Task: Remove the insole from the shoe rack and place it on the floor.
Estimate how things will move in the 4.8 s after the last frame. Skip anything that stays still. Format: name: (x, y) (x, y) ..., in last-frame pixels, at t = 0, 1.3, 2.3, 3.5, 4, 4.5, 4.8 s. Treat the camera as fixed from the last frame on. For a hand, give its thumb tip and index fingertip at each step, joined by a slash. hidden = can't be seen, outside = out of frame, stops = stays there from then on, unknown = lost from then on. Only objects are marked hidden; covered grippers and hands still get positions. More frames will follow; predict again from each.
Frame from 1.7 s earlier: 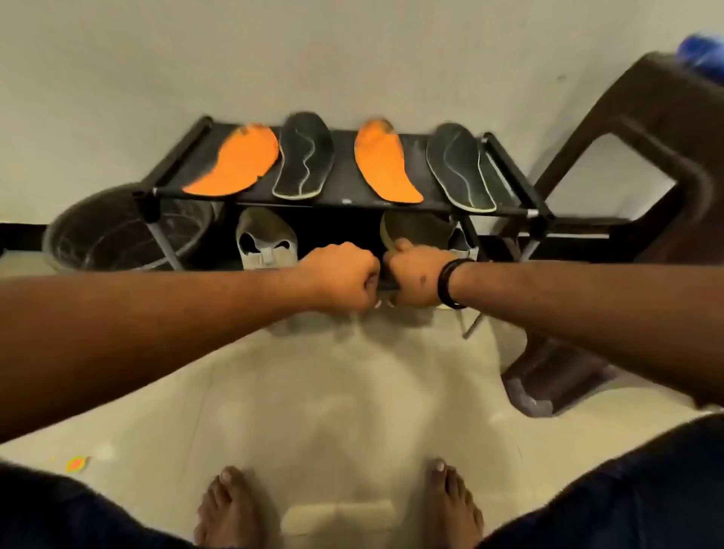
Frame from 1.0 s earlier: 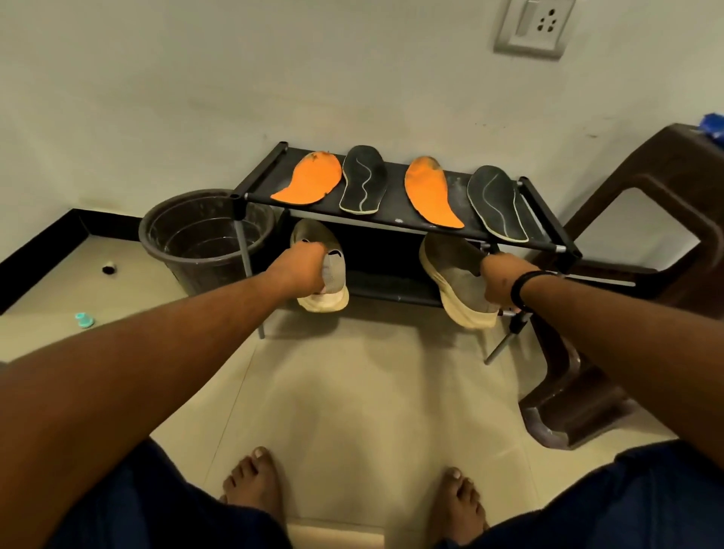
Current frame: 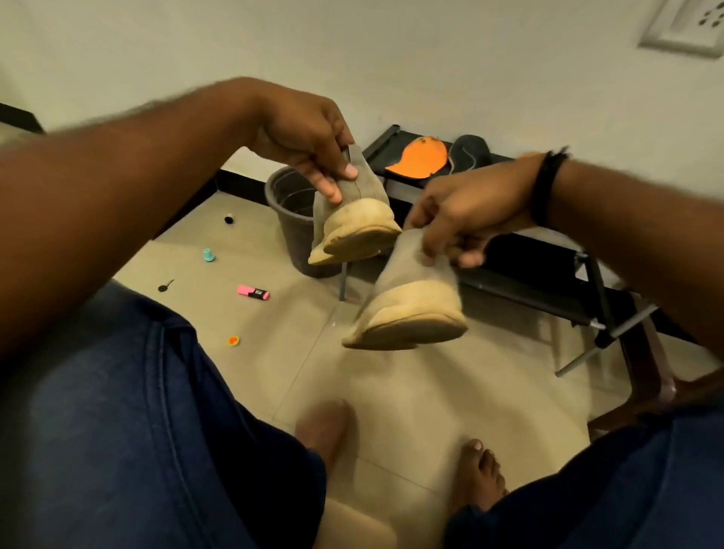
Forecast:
grey slip-on shoe: (353, 215) (330, 334) (358, 327) stops
grey slip-on shoe: (407, 294) (292, 310) (319, 302) stops
orange insole: (419, 158) (419, 158) (419, 158) (414, 142) (531, 141) (500, 311) (472, 392)
orange insole: (536, 187) (536, 187) (536, 187) (547, 174) (526, 206) (465, 262) (414, 335)
left hand: (346, 177)/(354, 184) (308, 365)/(311, 356) (441, 225)/(432, 226) (420, 129)/(395, 121) (516, 137)/(521, 165) (476, 303)/(460, 308) (404, 352)/(413, 344)
right hand: (416, 267)/(405, 266) (273, 399)/(269, 383) (390, 263)/(399, 268) (562, 188)/(566, 173) (537, 195)/(540, 178) (521, 311)/(530, 318) (489, 386)/(486, 379)

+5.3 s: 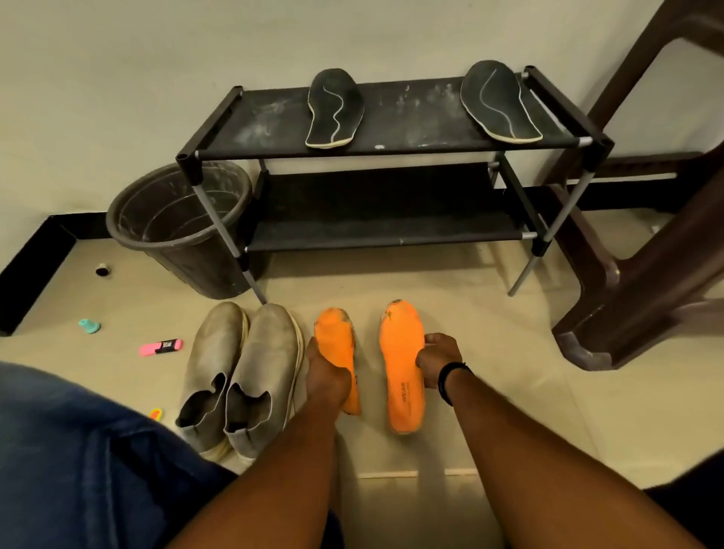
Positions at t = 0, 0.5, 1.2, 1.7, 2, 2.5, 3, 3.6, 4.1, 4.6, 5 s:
orange insole: (403, 364) (390, 362) (392, 340) stops
black insole with bold wavy line: (334, 109) (334, 109) (334, 109) (347, 124) (337, 91) (434, 31) (521, 245) (480, 351) (488, 351) (483, 353) (485, 340)
black insole with faint line: (499, 102) (499, 102) (499, 102) (490, 104) (483, 80) (497, 45) (471, 203) (434, 350) (439, 340) (442, 340) (446, 335)
left hand: (351, 351)/(324, 339) (322, 396)/(314, 380) (348, 204)/(356, 217) (372, 92)/(339, 84) (369, 129)/(317, 97) (430, 36)/(442, 60) (506, 241)/(488, 289) (428, 369)/(436, 355) (451, 368)/(431, 351) (448, 362)/(443, 360) (497, 359)/(509, 358)
right hand: (424, 362)/(417, 344) (394, 394)/(415, 363) (376, 215)/(378, 223) (497, 79)/(512, 74) (488, 116)/(492, 105) (513, 113)/(488, 88) (564, 225)/(534, 249) (495, 350)/(502, 349) (503, 357)/(517, 350) (486, 362)/(501, 347) (513, 359)/(531, 364)

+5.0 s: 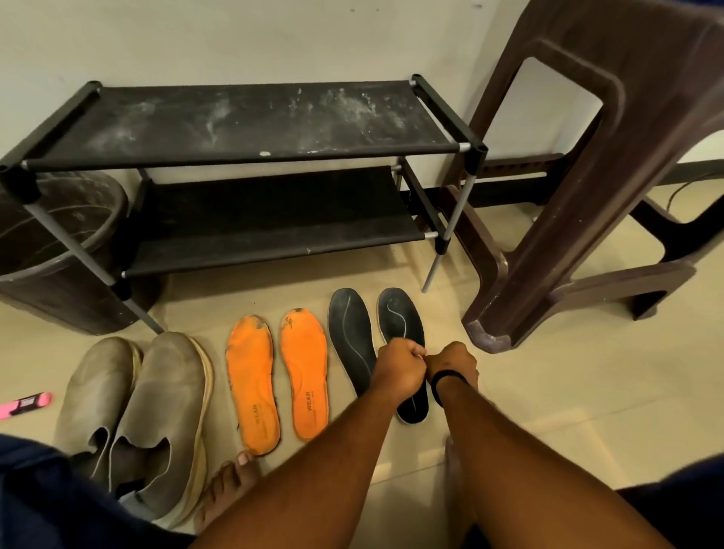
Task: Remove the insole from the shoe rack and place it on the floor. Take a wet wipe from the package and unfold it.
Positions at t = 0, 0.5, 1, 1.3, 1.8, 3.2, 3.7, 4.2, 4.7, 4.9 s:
black insole with bold wavy line: (403, 340) (403, 342) (416, 258) (375, 137) (297, 97) hidden hidden hidden hidden hidden
left hand: (413, 358)/(424, 355) (402, 374)/(402, 366) (404, 264)/(395, 245) (356, 151)/(348, 148) (296, 108)/(275, 102) outside outside outside outside outside
right hand: (428, 355)/(444, 357) (420, 371)/(432, 369) (410, 196)/(417, 191) (387, 41)/outside (322, 134)/(304, 125) outside outside outside outside outside

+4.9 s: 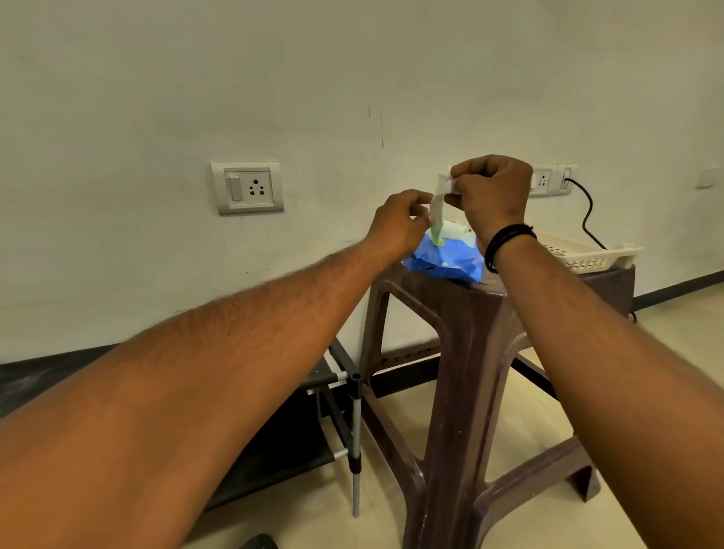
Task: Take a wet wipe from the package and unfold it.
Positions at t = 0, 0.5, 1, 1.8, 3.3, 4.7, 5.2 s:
blue wet wipe package: (446, 256) (461, 265) (462, 259) (465, 241) (384, 255) stops
white-green wet wipe: (439, 207) (449, 218) (473, 185) (492, 206) (246, 327) (215, 317) (208, 321)
left hand: (431, 224)/(425, 208) (447, 258)/(434, 225) (442, 248)/(430, 224) (435, 253)/(422, 248) (257, 289)/(261, 293) (195, 287)/(206, 288) (184, 290)/(189, 296)
right hand: (460, 192)/(449, 176) (471, 215)/(459, 210) (517, 177)/(506, 164) (510, 202)/(499, 203) (276, 285)/(278, 286) (229, 310)/(236, 311) (219, 348)/(209, 336)

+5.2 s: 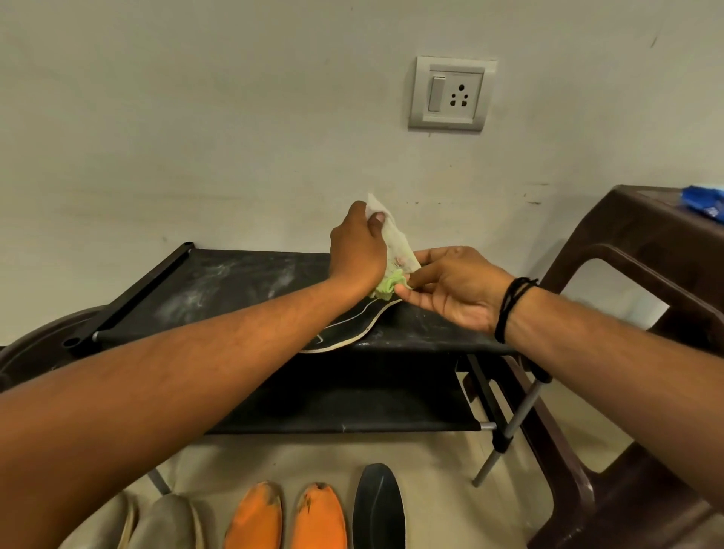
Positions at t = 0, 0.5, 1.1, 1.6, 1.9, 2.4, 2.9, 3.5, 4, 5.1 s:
white-green wet wipe: (394, 249) (405, 251) (393, 252) (385, 253) (383, 250) (387, 255) (391, 251) (390, 179) (411, 214) (383, 277)
left hand: (373, 209)/(373, 216) (406, 252)/(401, 263) (385, 245)/(380, 250) (381, 242)/(370, 255) (379, 245)/(374, 253) (378, 236)/(373, 259) (377, 234)/(376, 251) (375, 206)/(365, 199) (352, 241)/(380, 254) (381, 246)/(385, 242)
right hand: (407, 282)/(394, 266) (422, 251)/(415, 241) (408, 262)/(399, 260) (387, 267)/(387, 258) (381, 257)/(397, 252) (387, 264)/(397, 258) (390, 260)/(398, 255) (419, 224)/(400, 213) (448, 235)/(439, 238) (399, 260)/(394, 239)

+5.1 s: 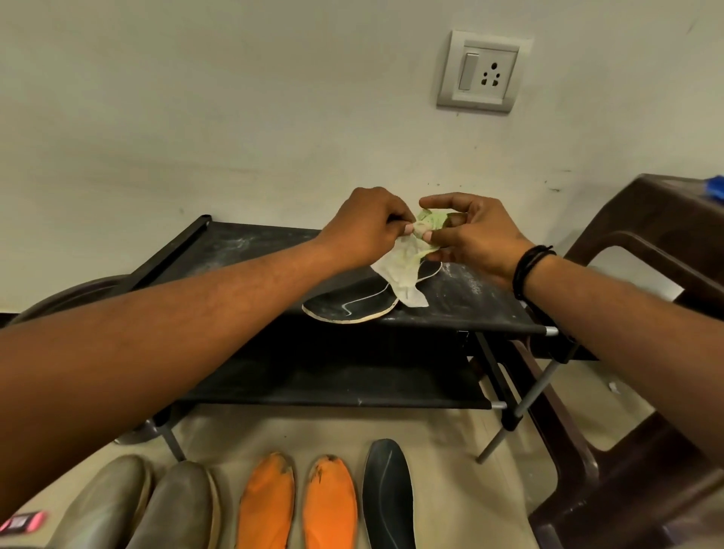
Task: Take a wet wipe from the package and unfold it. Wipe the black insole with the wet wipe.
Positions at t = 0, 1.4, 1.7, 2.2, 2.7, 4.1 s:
black insole with bold wavy line: (364, 294) (396, 309) (393, 317) (394, 315) (393, 319) (390, 320)
white-green wet wipe: (409, 255) (449, 294) (435, 290) (453, 290) (431, 300) (421, 302)
left hand: (409, 223)/(412, 220) (434, 309)/(421, 292) (433, 307)/(423, 291) (433, 311)/(423, 298) (432, 311)/(422, 298) (432, 310)/(405, 314)
right hand: (427, 238)/(422, 217) (451, 273)/(441, 274) (437, 290)/(441, 299) (457, 288)/(446, 289) (453, 292)/(438, 290) (450, 303)/(426, 300)

